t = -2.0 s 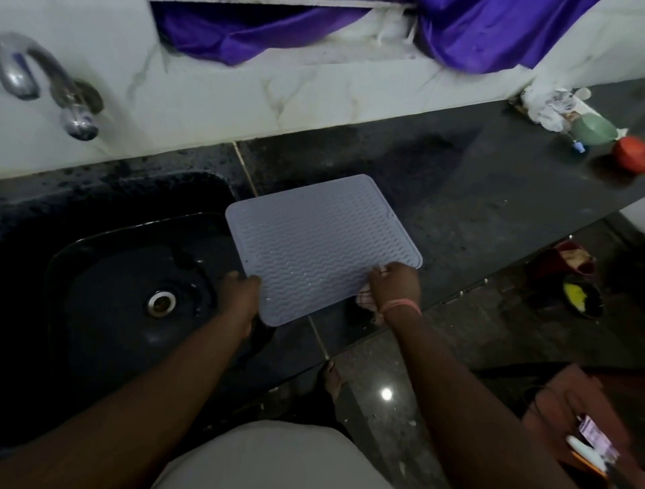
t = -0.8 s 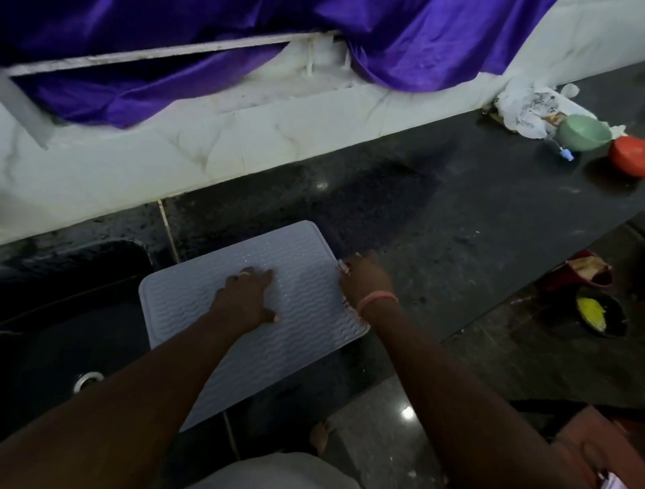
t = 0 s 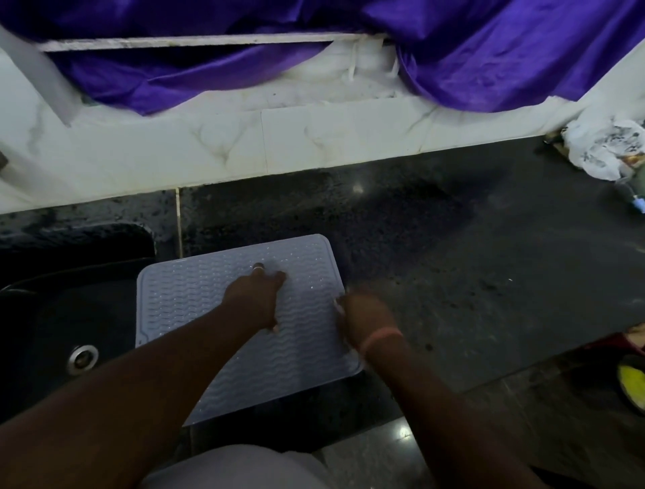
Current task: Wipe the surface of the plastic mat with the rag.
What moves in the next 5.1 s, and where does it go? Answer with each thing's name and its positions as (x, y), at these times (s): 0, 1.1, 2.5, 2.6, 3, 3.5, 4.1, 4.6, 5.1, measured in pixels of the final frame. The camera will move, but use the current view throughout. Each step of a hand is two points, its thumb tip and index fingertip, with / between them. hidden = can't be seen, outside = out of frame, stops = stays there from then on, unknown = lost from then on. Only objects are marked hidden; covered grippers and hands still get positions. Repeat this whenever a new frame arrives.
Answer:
checkered rag: (342, 315) (341, 285) (145, 273) (146, 272) (220, 250) (333, 247) (128, 264) (194, 241) (335, 253)
left hand: (277, 334)/(283, 272) (276, 305)/(279, 251) (188, 299)/(151, 287) (193, 298)/(153, 285) (197, 295)/(150, 277) (197, 295)/(148, 278) (131, 318)/(138, 308) (139, 320)/(148, 304) (143, 318)/(151, 296)
right hand: (342, 307)/(342, 310) (331, 262)/(335, 258) (156, 269)/(155, 264) (162, 268)/(159, 262) (235, 254)/(225, 248) (334, 242)/(333, 233) (145, 276)/(143, 269) (200, 256)/(202, 249) (337, 258)/(339, 256)

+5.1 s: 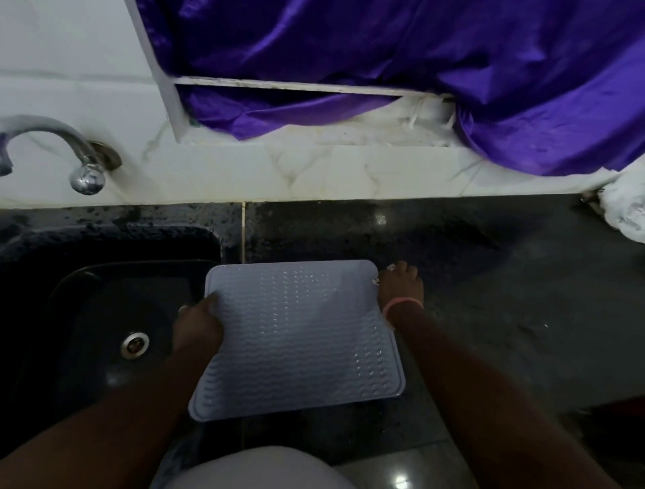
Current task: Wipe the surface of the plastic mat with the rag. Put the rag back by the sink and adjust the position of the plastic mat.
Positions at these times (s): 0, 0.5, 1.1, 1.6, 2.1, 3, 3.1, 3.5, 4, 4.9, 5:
checkered rag: (384, 276) (373, 297) (189, 351) (240, 336) (178, 301) (107, 316) (80, 327) (79, 336) (51, 304) (36, 222) (22, 219)
left hand: (210, 311)/(215, 293) (198, 328)/(196, 318) (162, 350)/(170, 347) (168, 325)/(180, 325) (116, 328)/(126, 296) (22, 312)/(50, 300) (3, 295)/(39, 299) outside outside outside outside
right hand: (386, 281)/(386, 280) (375, 310)/(377, 301) (195, 367)/(193, 349) (231, 344)/(227, 338) (144, 305)/(167, 295) (71, 275)/(93, 227) (17, 292)/(54, 227) (19, 317)/(20, 325) outside/(10, 280) (22, 219)/(19, 220) (28, 218)/(22, 225)

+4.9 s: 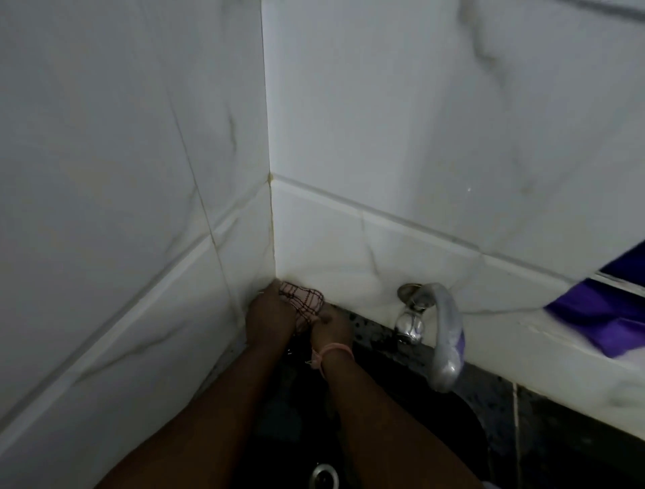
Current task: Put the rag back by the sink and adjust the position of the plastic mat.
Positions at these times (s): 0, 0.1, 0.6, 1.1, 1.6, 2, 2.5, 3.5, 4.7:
left hand: (283, 305)/(284, 291) (297, 318)/(298, 309) outside/(438, 486) outside outside outside outside (574, 419)/(570, 429) outside
right hand: (317, 323)/(310, 318) (329, 331)/(319, 334) outside outside outside outside outside outside outside

